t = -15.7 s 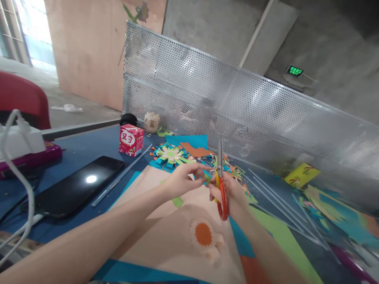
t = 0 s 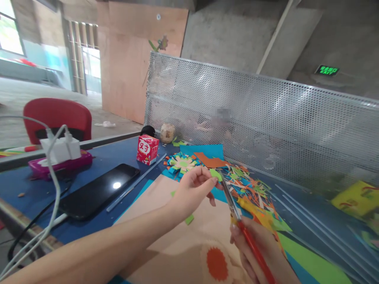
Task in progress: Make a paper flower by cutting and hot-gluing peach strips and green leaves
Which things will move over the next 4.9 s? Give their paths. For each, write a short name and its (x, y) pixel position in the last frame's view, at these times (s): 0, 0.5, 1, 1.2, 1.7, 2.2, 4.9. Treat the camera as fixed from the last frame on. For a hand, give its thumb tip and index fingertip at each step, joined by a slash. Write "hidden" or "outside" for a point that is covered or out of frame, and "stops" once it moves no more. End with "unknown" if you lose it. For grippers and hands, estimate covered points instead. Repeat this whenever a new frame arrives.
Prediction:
red and yellow scissors: hidden hidden (246, 216) (245, 219) (243, 219) (259, 214) hidden
small green paper leaf piece: (216, 175) (214, 175) (228, 224) (226, 223) (225, 217) (233, 209) (223, 181)
left hand: (221, 177)/(212, 181) (218, 178)/(212, 180) (222, 229)/(223, 226) (222, 226)/(223, 226) (228, 207)/(223, 204) (240, 210)/(230, 210) (223, 183)/(220, 183)

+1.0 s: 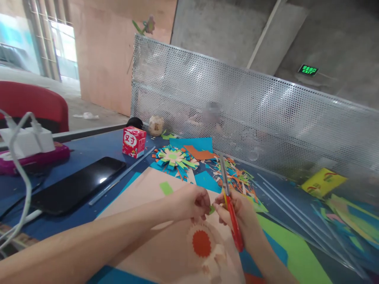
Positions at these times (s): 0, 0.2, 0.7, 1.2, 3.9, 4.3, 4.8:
red and yellow scissors: (229, 201) (227, 204) (226, 204) (239, 198) hidden (227, 208) (225, 208)
small green paper leaf piece: (212, 209) (210, 209) (210, 203) (217, 196) (207, 170) stops
left hand: (207, 214)/(208, 212) (206, 212)/(207, 211) (212, 194)/(208, 192) (222, 195)/(214, 196) (207, 172)/(204, 171) stops

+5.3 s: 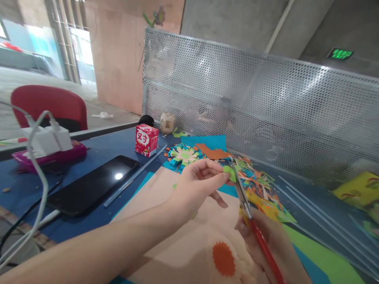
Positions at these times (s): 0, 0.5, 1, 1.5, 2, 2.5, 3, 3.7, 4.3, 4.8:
small green paper leaf piece: (230, 174) (228, 174) (227, 172) (228, 175) (227, 175) (223, 172) (224, 178) (220, 174) (225, 181) (226, 183)
left hand: (231, 174)/(225, 176) (233, 175)/(221, 174) (231, 167)/(221, 173) (233, 170)/(222, 175) (229, 169)/(220, 174) (226, 168)/(219, 171) (228, 173)/(220, 177) (225, 168)/(218, 173) (230, 178)/(221, 180) (231, 179)/(222, 181)
right hand: (231, 224)/(241, 234) (236, 220)/(245, 233) (235, 219)/(243, 232) (237, 219)/(242, 233) (236, 217)/(244, 233) (234, 215)/(248, 231) (234, 214)/(247, 229) (231, 216)/(243, 225) (232, 215)/(246, 228) (231, 215)/(247, 229)

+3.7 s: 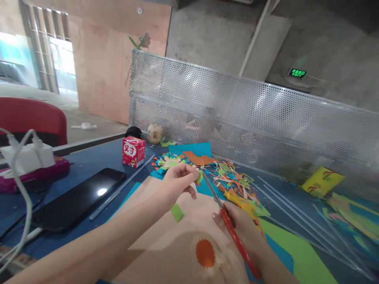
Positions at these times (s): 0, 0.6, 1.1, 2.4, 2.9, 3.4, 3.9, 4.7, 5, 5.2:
red and yellow scissors: (222, 209) (222, 211) (222, 210) (221, 206) (220, 208) (221, 207) (221, 207) (229, 202) (226, 204) (215, 210)
small green paper leaf piece: (199, 177) (203, 184) (203, 185) (194, 168) (199, 171) (204, 171) hidden hidden hidden hidden
left hand: (202, 173)/(197, 177) (207, 180)/(200, 183) (207, 181)/(200, 183) (195, 163)/(193, 167) (200, 168)/(197, 169) (208, 178)/(201, 166) (204, 178)/(209, 176) (209, 199)/(218, 205) (209, 189)/(217, 191) (206, 186)/(212, 184)
right hand: (211, 214)/(222, 221) (212, 213)/(224, 223) (211, 213)/(225, 224) (215, 206)/(223, 215) (214, 208)/(224, 218) (214, 208)/(226, 218) (215, 207)/(225, 217) (222, 201)/(230, 207) (222, 204)/(230, 207) (218, 212)/(222, 212)

